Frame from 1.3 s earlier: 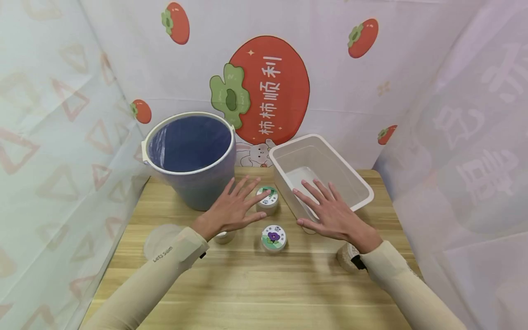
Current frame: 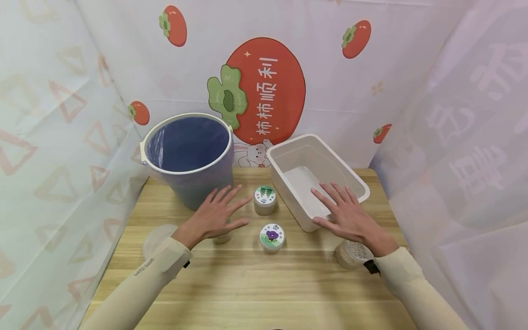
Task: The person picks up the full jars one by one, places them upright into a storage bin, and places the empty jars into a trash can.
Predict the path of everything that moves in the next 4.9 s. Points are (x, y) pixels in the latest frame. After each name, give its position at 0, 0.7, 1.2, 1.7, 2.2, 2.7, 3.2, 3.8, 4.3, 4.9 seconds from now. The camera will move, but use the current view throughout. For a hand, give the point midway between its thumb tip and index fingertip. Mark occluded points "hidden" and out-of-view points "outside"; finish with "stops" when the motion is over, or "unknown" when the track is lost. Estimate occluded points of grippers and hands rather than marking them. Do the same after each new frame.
small jar with carrot label on lid: (221, 238) (221, 238) (221, 238) (221, 238) (223, 225) (224, 225) (225, 224) (233, 217) (243, 205) (266, 183)
left hand: (248, 211) (235, 217) (229, 219) (227, 223) (226, 227) (226, 227) (228, 227) (234, 219) (244, 208) (264, 188)
right hand: (315, 206) (331, 202) (341, 199) (343, 201) (342, 204) stops

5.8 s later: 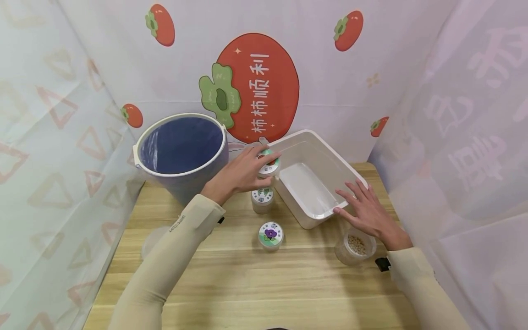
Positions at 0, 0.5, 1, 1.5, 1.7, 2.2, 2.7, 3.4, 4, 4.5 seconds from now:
small jar with carrot label on lid: (268, 166) (281, 156) (293, 152) (300, 153) (302, 154) (303, 159) (302, 165) (302, 171) (301, 173) (300, 178)
left hand: (276, 166) (289, 157) (302, 151) (309, 153) (309, 155) (310, 160) (309, 165) (309, 169) (309, 173) (308, 176)

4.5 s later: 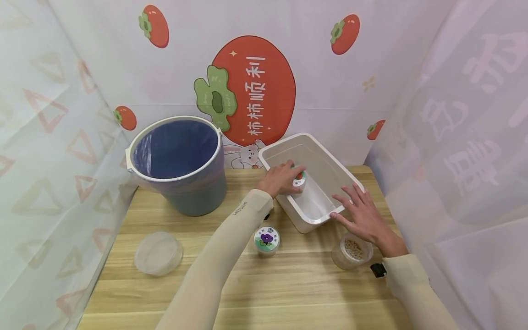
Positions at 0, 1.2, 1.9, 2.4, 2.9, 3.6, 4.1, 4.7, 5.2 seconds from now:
small jar with carrot label on lid: (297, 182) (301, 200) stops
left hand: (304, 179) (299, 176) (282, 174) stops
right hand: (335, 207) (335, 209) (335, 211) (334, 210) (337, 208) (347, 219) (348, 230) (343, 240) (342, 242)

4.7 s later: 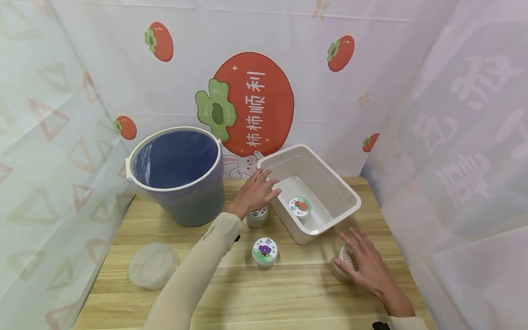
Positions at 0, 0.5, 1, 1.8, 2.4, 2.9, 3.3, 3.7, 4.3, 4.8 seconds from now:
clear jar of beans: (347, 263) (348, 263) (346, 261) (356, 240) (358, 222) (359, 206) (348, 194) (340, 188) (325, 181) (317, 183)
right hand: (340, 249) (339, 252) (339, 251) (351, 228) (353, 209) (354, 192) (343, 181) (334, 175) (319, 170) (311, 174)

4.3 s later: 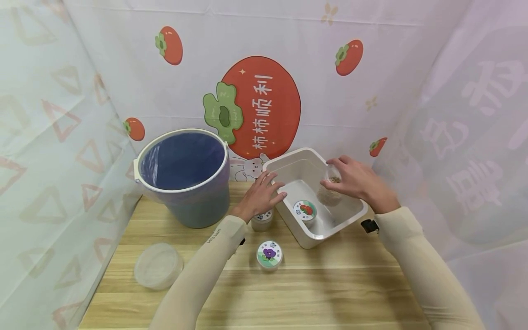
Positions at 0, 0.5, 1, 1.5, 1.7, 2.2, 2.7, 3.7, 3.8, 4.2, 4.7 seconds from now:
clear jar of beans: (332, 185) (323, 187) (318, 188) (315, 184) (314, 184) (312, 188) (308, 191) stops
right hand: (325, 174) (317, 177) (313, 181) (309, 177) (308, 176) (306, 182) (308, 182) (310, 180) (311, 181) (314, 183) (315, 188)

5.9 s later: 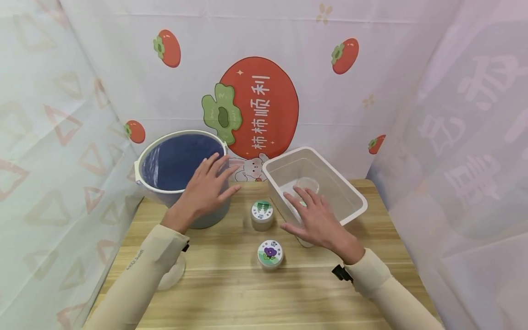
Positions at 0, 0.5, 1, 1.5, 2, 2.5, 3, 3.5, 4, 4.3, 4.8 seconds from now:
small jar with purple eggplant label on lid: (270, 255) (270, 255) (270, 255) (270, 255) (270, 255) (269, 255) (268, 255) (266, 251) (265, 241) (263, 233) (261, 210)
left hand: (237, 177) (212, 177) (196, 181) (187, 186) (182, 189) stops
right hand: (285, 211) (269, 224) (257, 241) (255, 250) (256, 259) (260, 263) (261, 261) (259, 255) (258, 246) (256, 237) (253, 213)

